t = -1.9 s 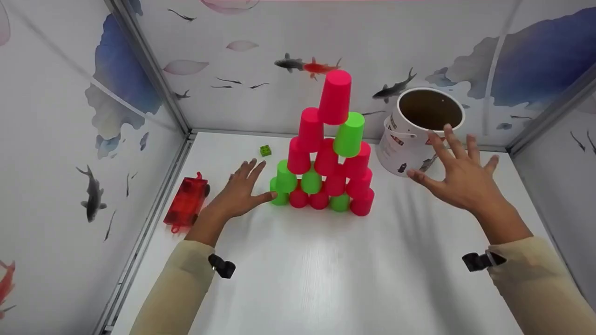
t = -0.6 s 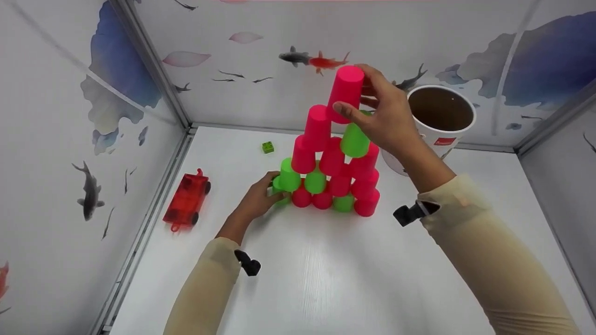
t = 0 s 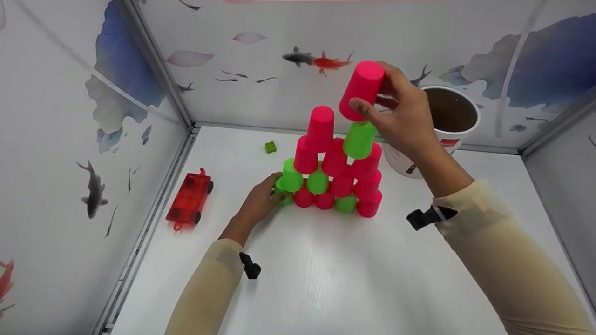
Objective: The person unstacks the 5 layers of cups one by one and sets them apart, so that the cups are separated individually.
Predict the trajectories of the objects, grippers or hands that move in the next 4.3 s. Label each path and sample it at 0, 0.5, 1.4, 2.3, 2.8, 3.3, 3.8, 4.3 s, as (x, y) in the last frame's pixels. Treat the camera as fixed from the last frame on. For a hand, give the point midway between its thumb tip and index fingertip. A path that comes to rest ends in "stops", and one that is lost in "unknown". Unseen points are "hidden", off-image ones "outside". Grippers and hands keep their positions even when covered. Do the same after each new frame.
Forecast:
pink plastic cup: (361, 90) (429, 103) (417, 203) stops
green plastic cup: (359, 140) (359, 140) (359, 140) (359, 140) (359, 140) (359, 140) (362, 134) (385, 129)
right hand: (365, 89) (431, 102) (421, 200) (421, 203) (424, 196) (401, 152) (363, 128) (387, 123)

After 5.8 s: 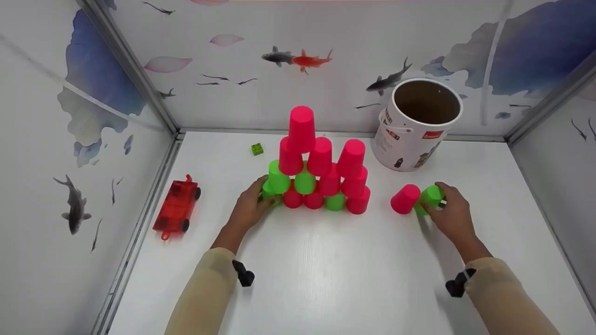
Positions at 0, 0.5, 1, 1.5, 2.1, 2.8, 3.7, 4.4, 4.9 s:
pink plastic cup: (302, 129) (302, 129) (302, 129) (302, 129) (302, 129) (302, 129) (324, 115) (410, 129) (459, 168)
right hand: (431, 195) (430, 196) (430, 195) (430, 197) (435, 163) (327, 127) (328, 114) (415, 124) (463, 162)

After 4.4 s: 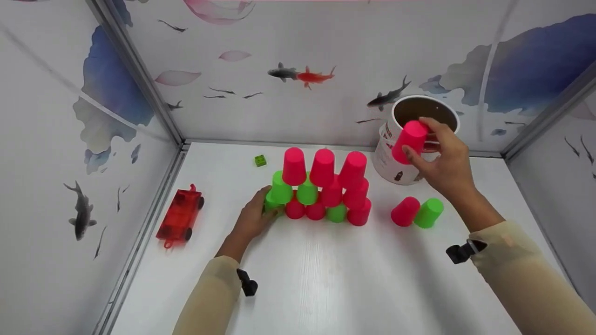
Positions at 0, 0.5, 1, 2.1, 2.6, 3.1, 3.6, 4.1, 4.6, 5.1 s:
pink plastic cup: (410, 141) (457, 180) (453, 211) stops
pink plastic cup: (353, 170) (353, 170) (353, 170) (353, 170) (353, 170) (354, 168) (380, 166) (414, 193) (414, 213) (410, 230)
right hand: (414, 138) (461, 175) (455, 208) (424, 170) (361, 165) (358, 165) (385, 164) (418, 190) (417, 211) (415, 226)

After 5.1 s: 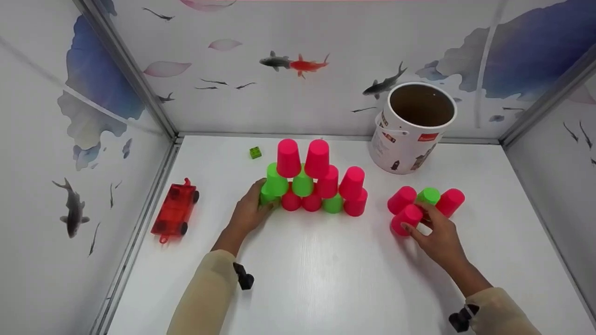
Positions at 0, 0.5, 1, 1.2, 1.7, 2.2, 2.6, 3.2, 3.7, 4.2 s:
pink plastic cup: (318, 159) (318, 159) (318, 159) (318, 159) (318, 159) (318, 158) (322, 156) (363, 152) (407, 163) (440, 189)
right hand: (412, 216) (410, 219) (410, 210) (403, 195) (347, 160) (319, 153) (324, 154) (365, 152) (411, 160) (443, 186)

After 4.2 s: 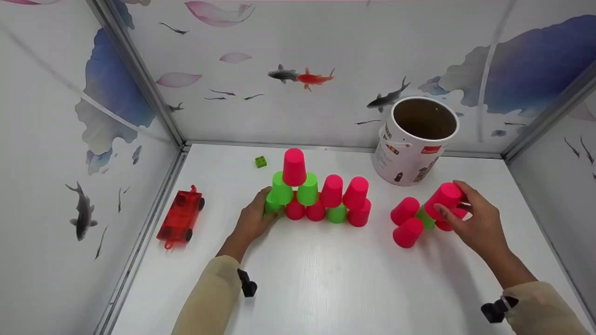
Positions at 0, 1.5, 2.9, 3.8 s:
pink plastic cup: (443, 201) (431, 232) stops
right hand: (446, 198) (434, 230) (315, 167) (301, 163)

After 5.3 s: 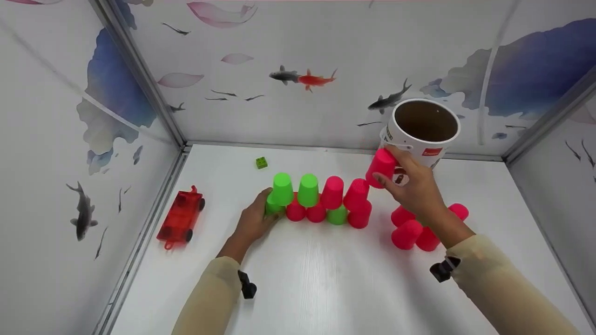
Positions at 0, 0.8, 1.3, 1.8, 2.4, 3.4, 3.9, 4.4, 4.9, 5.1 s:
pink plastic cup: (381, 167) (426, 186) (450, 206) (470, 221) (457, 239) stops
right hand: (382, 165) (430, 182) (451, 201) (468, 217) (459, 237) (440, 208) (380, 188) (360, 189) (363, 189) (370, 190)

